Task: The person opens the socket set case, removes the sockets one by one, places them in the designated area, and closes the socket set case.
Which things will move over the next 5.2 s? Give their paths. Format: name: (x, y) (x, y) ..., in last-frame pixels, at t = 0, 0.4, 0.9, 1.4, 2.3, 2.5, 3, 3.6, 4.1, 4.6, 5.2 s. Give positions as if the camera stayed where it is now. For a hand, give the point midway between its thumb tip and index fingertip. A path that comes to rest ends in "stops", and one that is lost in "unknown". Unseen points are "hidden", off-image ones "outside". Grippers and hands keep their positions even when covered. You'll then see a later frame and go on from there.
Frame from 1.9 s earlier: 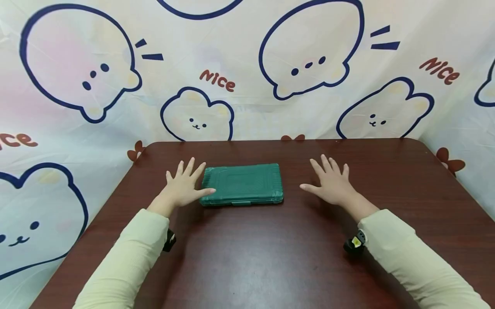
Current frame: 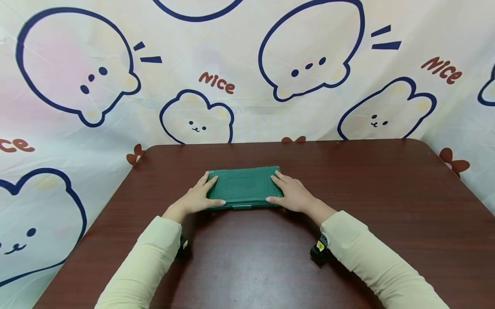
green plastic socket set case: (244, 187) (246, 189) (258, 194) (276, 204) (293, 214) (294, 213) (295, 214) hidden hidden (294, 213) (293, 209)

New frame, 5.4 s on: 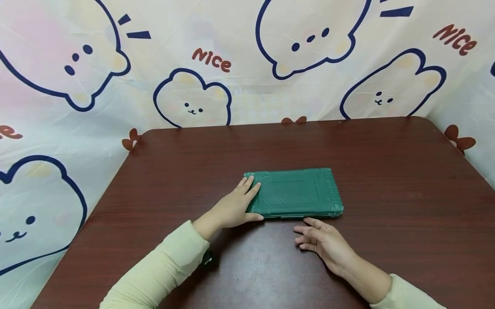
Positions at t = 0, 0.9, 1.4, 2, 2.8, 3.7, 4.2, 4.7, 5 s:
left hand: (257, 199) (254, 201) (255, 200) (255, 199) (252, 200) (249, 199) (248, 196) (246, 192) (244, 185)
right hand: (299, 222) (300, 223) (293, 210) (292, 208) (292, 221) (334, 202) (324, 204) (326, 199) (325, 190)

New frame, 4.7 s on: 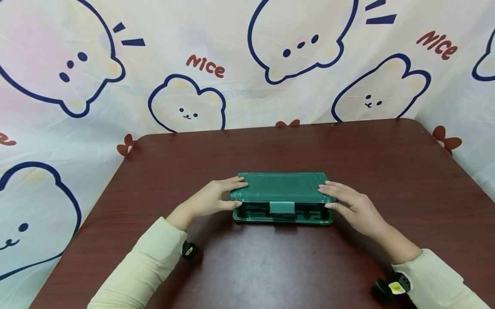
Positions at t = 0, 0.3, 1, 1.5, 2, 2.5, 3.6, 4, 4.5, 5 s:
green plastic socket set case: (283, 198) (282, 198) (282, 197) (282, 196) (281, 195) (278, 197) (273, 203) stops
left hand: (240, 194) (238, 187) (226, 190) (240, 208) stops
right hand: (319, 199) (317, 190) (318, 170) (318, 164) (319, 153) (314, 144) (301, 158) (303, 161) (301, 163) (298, 162)

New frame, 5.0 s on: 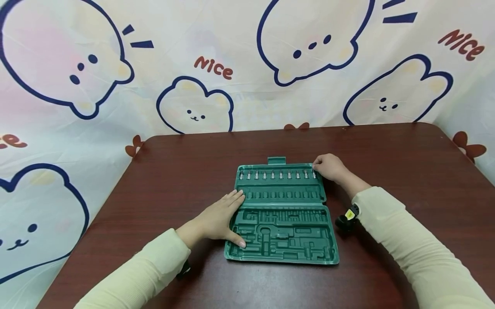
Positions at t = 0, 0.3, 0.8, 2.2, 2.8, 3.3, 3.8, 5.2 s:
small silver bit socket: (314, 174) (313, 174) (315, 174) (336, 175) (340, 179) (338, 180) (340, 181) hidden
right hand: (308, 167) (308, 169) (309, 168) (330, 166) (333, 171) (332, 173) (333, 173) (311, 167)

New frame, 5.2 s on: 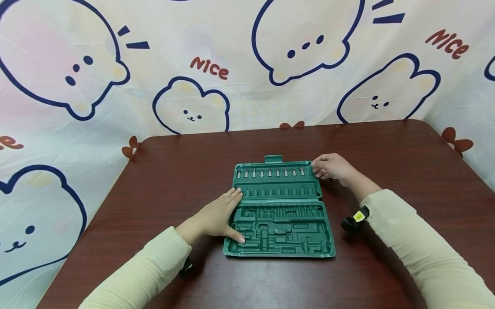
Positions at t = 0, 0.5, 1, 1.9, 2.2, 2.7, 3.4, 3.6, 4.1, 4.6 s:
small silver bit socket: (302, 172) (302, 172) (302, 172) (302, 171) (303, 170) (313, 164) (336, 164) (339, 169) (340, 174) (340, 175)
right hand: (306, 164) (298, 164) (299, 166) (297, 166) (299, 164) (309, 158) (331, 158) (334, 162) (334, 167) (334, 170)

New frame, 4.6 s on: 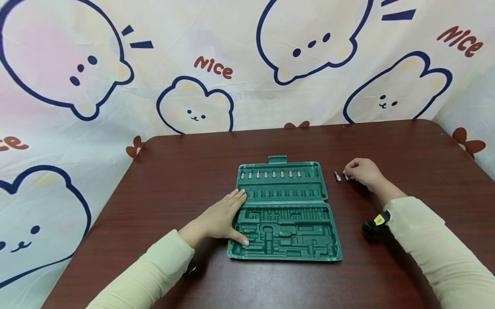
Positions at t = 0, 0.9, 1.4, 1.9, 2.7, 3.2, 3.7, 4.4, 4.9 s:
small silver bit socket: (299, 173) (299, 173) (299, 173) (299, 173) (299, 173) (298, 173) (298, 173) (300, 168) (308, 167)
right hand: (340, 171) (342, 168) (337, 167) (316, 165) (294, 165) (292, 168) (292, 166) (295, 163) (304, 161)

